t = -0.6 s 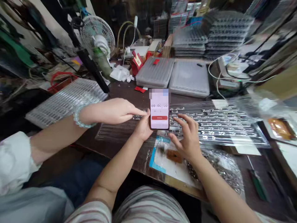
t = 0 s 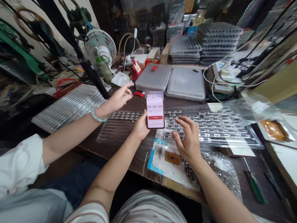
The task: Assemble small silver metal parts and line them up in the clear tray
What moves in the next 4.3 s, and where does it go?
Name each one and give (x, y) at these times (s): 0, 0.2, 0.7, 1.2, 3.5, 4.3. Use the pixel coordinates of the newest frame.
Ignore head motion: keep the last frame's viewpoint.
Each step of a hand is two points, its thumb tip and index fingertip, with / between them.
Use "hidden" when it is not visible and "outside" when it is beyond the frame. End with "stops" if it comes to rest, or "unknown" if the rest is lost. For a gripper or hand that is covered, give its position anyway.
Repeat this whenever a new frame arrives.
smartphone: hidden (154, 111) (152, 109) (152, 109) (155, 101) (158, 95)
right hand: (174, 131)/(176, 119) (175, 130)/(176, 120) (175, 131)/(175, 121) (175, 131)/(175, 121) (227, 139)/(214, 123) (187, 144)/(184, 137)

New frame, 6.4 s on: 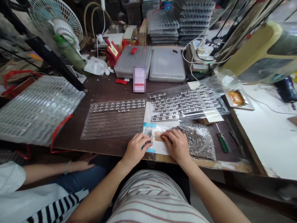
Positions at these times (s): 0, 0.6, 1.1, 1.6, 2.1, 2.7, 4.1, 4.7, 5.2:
small silver metal buckle: (151, 142) (152, 142) (161, 135) (162, 137) (157, 131) (169, 135) (130, 109) hidden hidden
small silver metal buckle: hidden hidden hidden hidden hidden hidden hidden (154, 119) (160, 135)
left hand: (151, 143)/(153, 140) (151, 143)/(152, 140) (160, 136)/(162, 134) (162, 137)/(162, 135) (156, 131)/(157, 130) (168, 137)/(169, 135) (129, 109)/(129, 109) (152, 119)/(153, 118) (160, 136)/(162, 134)
right hand: (164, 136)/(162, 135) (171, 136)/(169, 129) (178, 135)/(178, 135) (178, 136)/(175, 133) (162, 136)/(160, 135) (177, 135)/(177, 133) (162, 136)/(160, 135) (177, 135)/(178, 133) (179, 134)/(177, 129)

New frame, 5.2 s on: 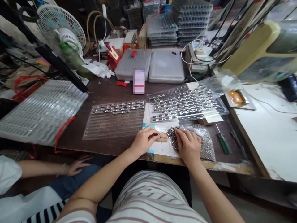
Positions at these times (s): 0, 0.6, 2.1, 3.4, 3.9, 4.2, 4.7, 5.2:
small silver metal buckle: (159, 135) (161, 137) (168, 137) hidden hidden hidden hidden hidden
small silver metal buckle: hidden hidden hidden (155, 118) (152, 129) (159, 134) (161, 137) (155, 129)
left hand: (158, 136)/(160, 134) (162, 137)/(162, 136) (168, 139)/(168, 137) (155, 117)/(155, 116) (151, 130)/(155, 128) (158, 135)/(160, 134) (161, 137)/(162, 136) (154, 129)/(156, 128)
right hand: (178, 134)/(176, 129) (178, 136)/(174, 131) (178, 135)/(176, 131) (160, 137)/(158, 136) (177, 138)/(177, 134) (178, 136)/(176, 131) (179, 137)/(175, 133) (160, 136)/(158, 136)

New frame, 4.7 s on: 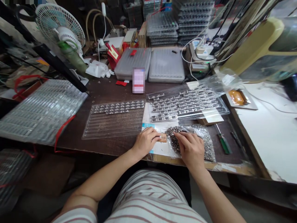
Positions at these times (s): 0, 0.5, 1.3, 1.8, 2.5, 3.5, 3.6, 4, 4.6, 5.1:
small silver metal buckle: (161, 137) (154, 129) (168, 137) (168, 139) (151, 131) (125, 112) (122, 114) hidden hidden hidden
small silver metal buckle: hidden hidden hidden hidden hidden hidden hidden hidden (150, 131) (157, 137)
left hand: (160, 137)/(161, 136) (154, 129)/(155, 128) (167, 138)/(167, 136) (167, 139)/(169, 140) (151, 131)/(154, 130) (121, 113)/(123, 112) (120, 113)/(121, 111) (147, 115)/(149, 115) (148, 131)/(152, 129) (155, 137)/(157, 136)
right hand: (178, 137)/(174, 133) (159, 136)/(158, 136) (175, 136)/(174, 133) (179, 137)/(176, 134) (160, 138)/(162, 138) (175, 135)/(177, 136) (176, 136)/(177, 136) (178, 135)/(175, 133) (167, 136)/(168, 136) (169, 135)/(168, 134)

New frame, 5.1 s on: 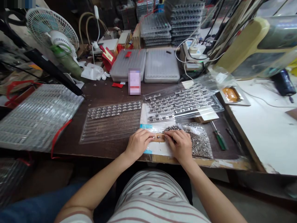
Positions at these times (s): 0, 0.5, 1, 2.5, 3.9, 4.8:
small silver metal buckle: (155, 137) (154, 136) (158, 136) (165, 136) hidden hidden
small silver metal buckle: hidden hidden hidden hidden (150, 118) (158, 136)
left hand: (153, 138)/(155, 136) (153, 138)/(156, 135) (158, 137)/(160, 135) (164, 138)/(165, 137) (149, 119)/(150, 119) (158, 137)/(160, 136)
right hand: (167, 135)/(165, 133) (168, 135)/(165, 132) (168, 134)/(165, 131) (173, 134)/(174, 133) (172, 137)/(171, 130) (175, 134)/(172, 131)

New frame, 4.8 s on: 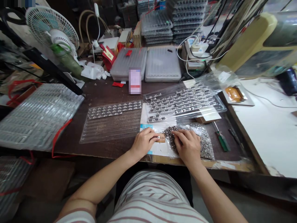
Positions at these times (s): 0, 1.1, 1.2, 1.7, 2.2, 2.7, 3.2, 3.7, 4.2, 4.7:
small silver metal buckle: (159, 137) (164, 134) (165, 136) (165, 137) (132, 111) hidden hidden hidden hidden hidden
small silver metal buckle: hidden hidden hidden hidden hidden (150, 119) (144, 127) (148, 135) stops
left hand: (158, 138)/(160, 136) (162, 136)/(163, 134) (165, 138)/(165, 136) (165, 139)/(165, 138) (134, 112)/(134, 112) (147, 119)/(147, 119) (143, 127)/(145, 125) (148, 137)/(151, 134) (149, 138)/(150, 135) (152, 137)/(153, 134)
right hand: (176, 135)/(173, 132) (173, 135)/(173, 132) (173, 135)/(173, 132) (175, 135)/(173, 131) (159, 137)/(158, 136) (165, 136)/(163, 132) (161, 130)/(161, 131) (163, 132)/(163, 132) (158, 137)/(156, 134) (164, 135)/(165, 135)

